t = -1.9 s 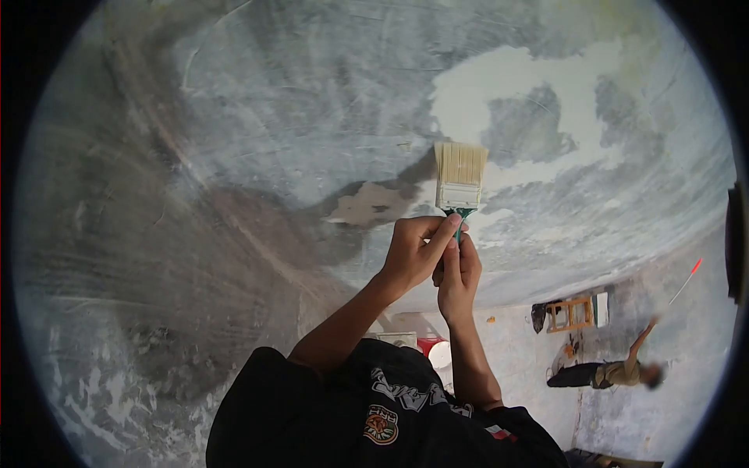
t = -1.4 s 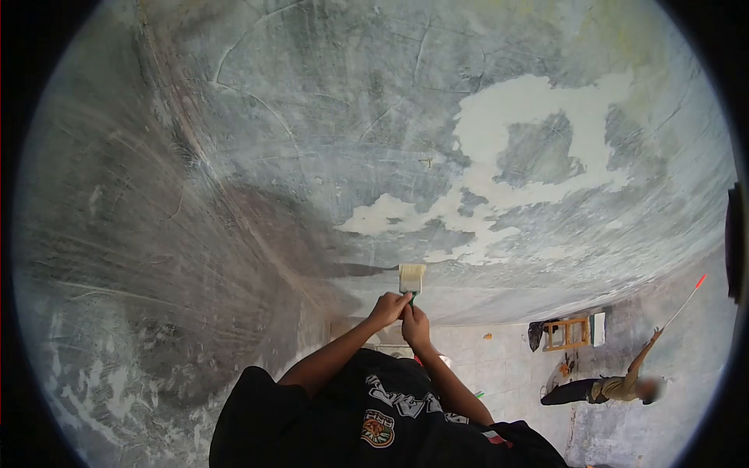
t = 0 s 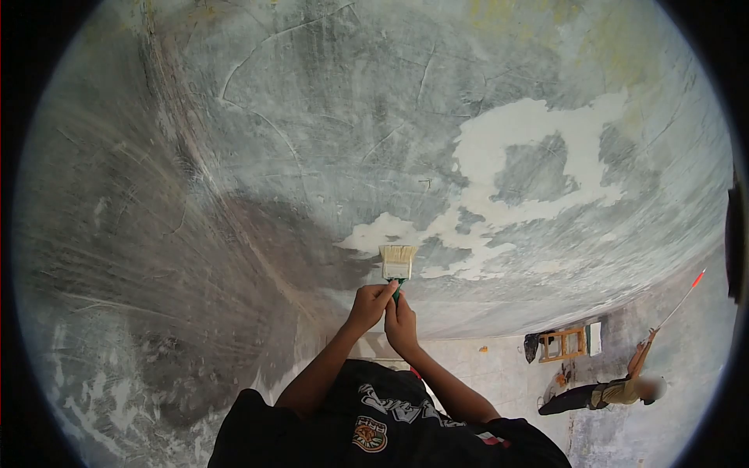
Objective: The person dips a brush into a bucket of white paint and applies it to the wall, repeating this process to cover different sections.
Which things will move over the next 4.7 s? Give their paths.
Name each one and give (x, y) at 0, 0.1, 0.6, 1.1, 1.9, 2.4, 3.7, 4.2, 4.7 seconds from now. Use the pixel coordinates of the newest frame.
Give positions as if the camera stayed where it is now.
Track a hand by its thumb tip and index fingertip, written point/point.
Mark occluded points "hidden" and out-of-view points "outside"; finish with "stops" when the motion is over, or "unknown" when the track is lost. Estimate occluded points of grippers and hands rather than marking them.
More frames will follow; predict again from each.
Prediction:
green-handled paintbrush: (397, 271) (394, 281) (378, 227) (353, 291) (343, 297) (408, 356) (418, 330) (402, 308) (394, 324)
left hand: (393, 282)/(389, 302) (390, 290)/(386, 309) (373, 246)/(373, 261) (355, 302)/(357, 315) (343, 303)/(344, 320) (362, 345)/(360, 352) (389, 373)/(384, 373) (403, 333)/(394, 331) (394, 331)/(387, 334)
right hand: (391, 299)/(391, 293) (387, 309)/(386, 304) (361, 273)/(358, 269) (349, 320)/(351, 316) (339, 319)/(343, 316) (397, 355)/(396, 365) (419, 338)/(411, 344) (405, 322)/(397, 330) (398, 336)/(392, 342)

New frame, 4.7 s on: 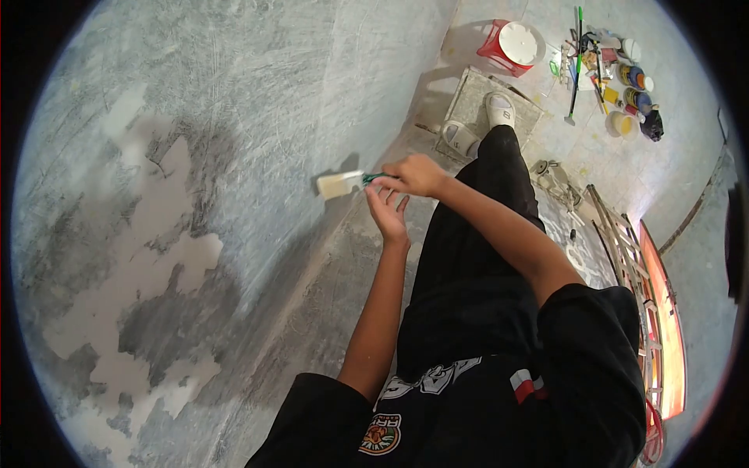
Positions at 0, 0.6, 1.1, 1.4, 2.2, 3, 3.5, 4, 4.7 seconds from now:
green-handled paintbrush: (355, 180) (372, 180) (357, 159) (481, 100) (514, 104) (538, 79) (523, 57) (518, 52) (514, 54)
left hand: (365, 188)/(378, 175) (361, 196)/(370, 191) (365, 200)/(372, 191) (394, 196)/(398, 192) (434, 168)/(441, 171) (464, 114)/(467, 117) (482, 72)/(479, 68) (488, 68)/(481, 66) (488, 67)/(482, 65)
right hand: (376, 183)/(391, 179) (389, 183)/(402, 185) (376, 160)/(391, 162) (488, 111)/(494, 125) (518, 112)/(513, 130) (542, 90)/(546, 95) (528, 64)/(533, 64) (524, 56)/(526, 57) (518, 63)/(519, 64)

